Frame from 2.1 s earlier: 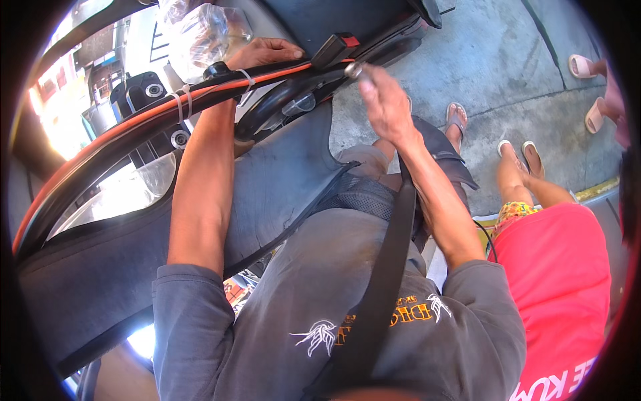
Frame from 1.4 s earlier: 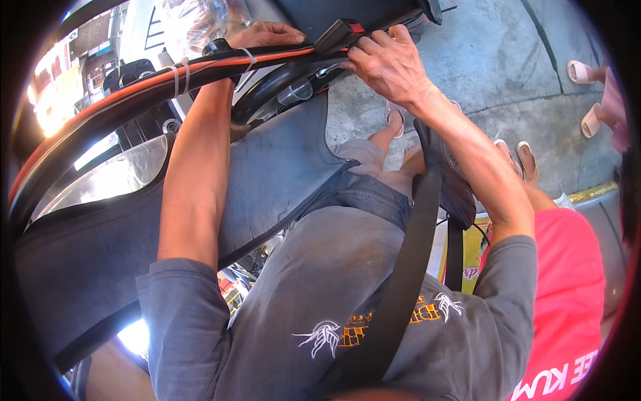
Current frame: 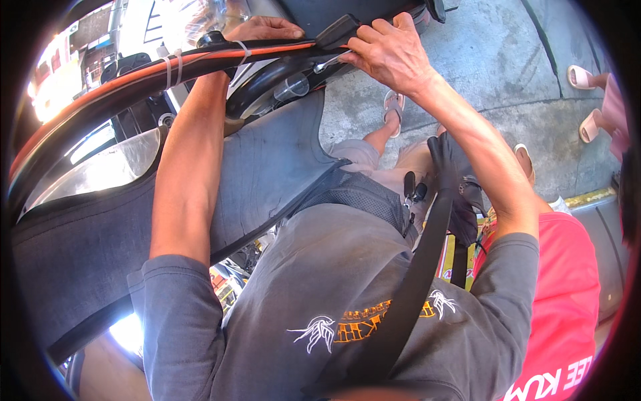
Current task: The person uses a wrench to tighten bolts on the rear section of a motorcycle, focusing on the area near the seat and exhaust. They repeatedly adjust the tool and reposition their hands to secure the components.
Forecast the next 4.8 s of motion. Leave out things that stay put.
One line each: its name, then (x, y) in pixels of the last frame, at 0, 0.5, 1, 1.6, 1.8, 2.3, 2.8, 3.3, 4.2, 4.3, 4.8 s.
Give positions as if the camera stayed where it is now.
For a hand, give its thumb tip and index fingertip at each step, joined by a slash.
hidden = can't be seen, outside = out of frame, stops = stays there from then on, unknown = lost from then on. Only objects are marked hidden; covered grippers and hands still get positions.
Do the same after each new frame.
silver wrench: (334, 61) (331, 62) (328, 65) (336, 62) (323, 70) (322, 72) (365, 4) outside (416, 14) (370, 34) (346, 64)
right hand: (348, 59)/(363, 50) (346, 58)/(360, 50) (344, 64)/(354, 56) (340, 64)/(356, 51) (321, 76)/(331, 77) (323, 78)/(330, 85) (331, 27)/(347, 26) (317, 32)/(339, 26) (403, 31)/(411, 29) (377, 55)/(383, 43) (367, 70)/(370, 63)

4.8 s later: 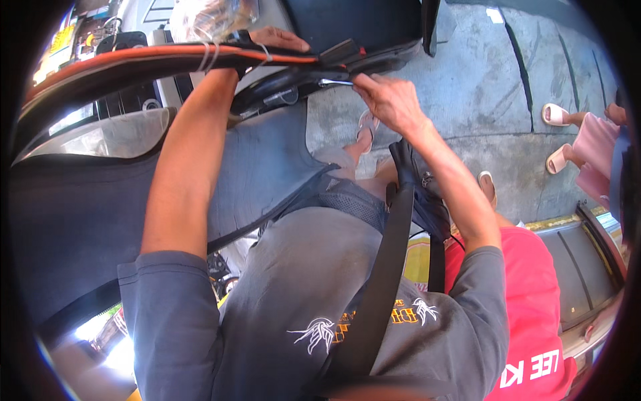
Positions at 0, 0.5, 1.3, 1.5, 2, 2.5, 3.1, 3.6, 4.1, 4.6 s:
silver wrench: (340, 82) (329, 80) (329, 81) (324, 82) (329, 80) (339, 81) outside outside outside outside
left hand: (304, 49)/(306, 51) (304, 47)/(302, 52) (302, 47)/(303, 56) (306, 45)/(306, 52) (307, 48)/(304, 54) (309, 53)/(306, 56) (311, 49)/(306, 53) (299, 46)/(309, 41) (282, 59)/(292, 55) (311, 49)/(312, 48)
right hand: (358, 90)/(362, 84) (340, 81)/(354, 76) (338, 84)/(352, 81) (329, 86)/(339, 87) (344, 81)/(360, 77) (350, 83)/(364, 75) outside unknown

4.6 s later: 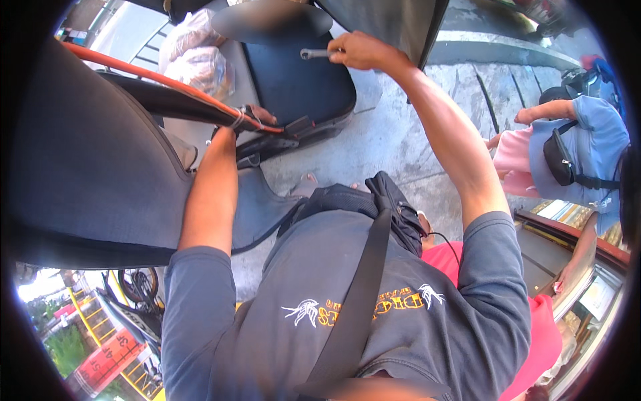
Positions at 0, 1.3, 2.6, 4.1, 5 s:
silver wrench: (320, 53) (285, 148) (289, 146) (290, 146) (298, 148)
right hand: (333, 57)/(333, 55) (290, 148)/(304, 147) (291, 150)/(303, 145) (299, 148)/(311, 148) (304, 144)/(316, 140)

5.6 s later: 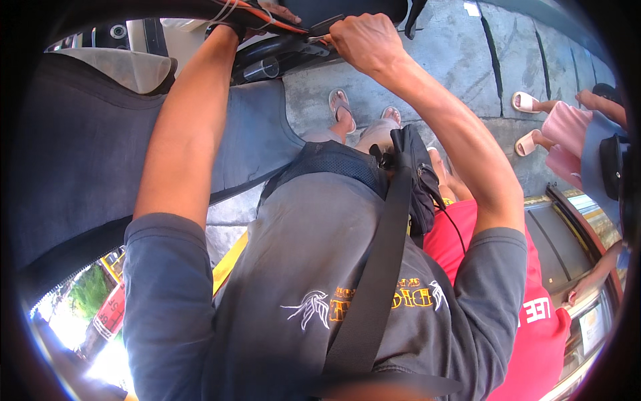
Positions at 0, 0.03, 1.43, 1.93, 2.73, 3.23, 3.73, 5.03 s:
silver wrench: (320, 38) (321, 38) (312, 53) (322, 75) (314, 47) (320, 51) (320, 54) (314, 49)
left hand: (287, 21)/(300, 18) (287, 22)/(299, 19) (297, 24)/(293, 28) (288, 22)/(292, 23) (296, 20)/(296, 23) (295, 21)/(295, 23) (287, 26)/(287, 26) (300, 28)/(300, 18)
right hand: (333, 40)/(346, 40) (333, 41)/(345, 41) (316, 56)/(328, 52) (328, 69)/(345, 68) (330, 48)/(336, 54) (324, 51)/(346, 49) (324, 55)/(339, 47) (326, 48)/(352, 45)

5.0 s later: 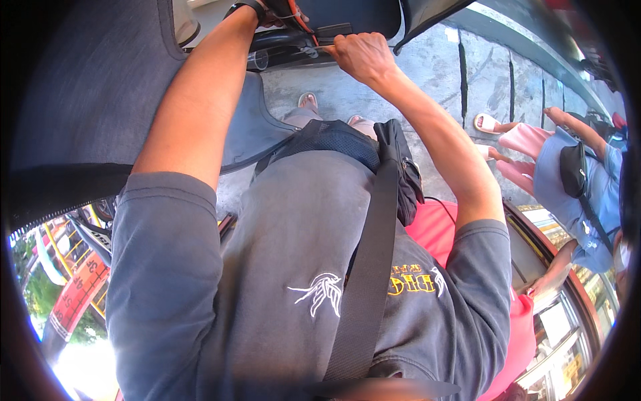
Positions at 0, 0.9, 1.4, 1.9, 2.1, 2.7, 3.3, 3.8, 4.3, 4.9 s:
silver wrench: (319, 48) (321, 51) (319, 50) (324, 52) (327, 50) (319, 55) (318, 53) (334, 64) (324, 53) (319, 50)
left hand: (305, 27)/(306, 18) (304, 21)/(305, 19) (302, 26)/(304, 21) (300, 21)/(302, 23) (294, 27)/(297, 29) (308, 24)/(309, 26) (313, 22)/(306, 25) (301, 23)/(300, 28) (303, 23)/(299, 26) (308, 20)/(303, 23)
right hand: (331, 50)/(354, 51) (338, 51)/(339, 55) (333, 49)/(348, 50) (332, 52)/(349, 55) (332, 54)/(351, 54) (323, 60)/(337, 56) (323, 55)/(332, 58) (338, 68)/(345, 83) (332, 58)/(349, 65) (329, 52)/(348, 57)

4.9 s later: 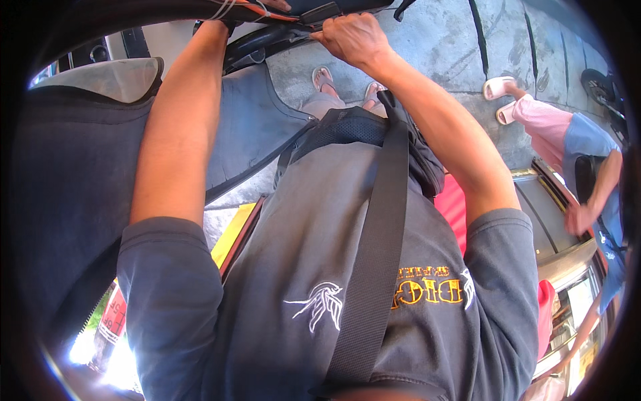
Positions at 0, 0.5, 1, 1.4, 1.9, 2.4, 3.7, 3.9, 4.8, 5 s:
silver wrench: (304, 37) (319, 31) (316, 34) (304, 37) (304, 35) (311, 38) outside outside (317, 14) (302, 40)
left hand: (285, 6)/(282, 10) (291, 5)/(289, 9) (290, 4)/(286, 6) (286, 6)/(284, 8) (287, 9)/(286, 10) (290, 8)/(288, 10) (283, 8)/(285, 10) (286, 9)/(286, 10) outside outside
right hand: (315, 38)/(338, 37) (322, 37)/(335, 31) (328, 35)/(346, 35) (313, 35)/(337, 35) (314, 36)/(331, 37) (324, 39)/(345, 36) (315, 9)/(323, 17) (316, 10)/(326, 19) (301, 24)/(291, 24) (285, 50)/(269, 38)

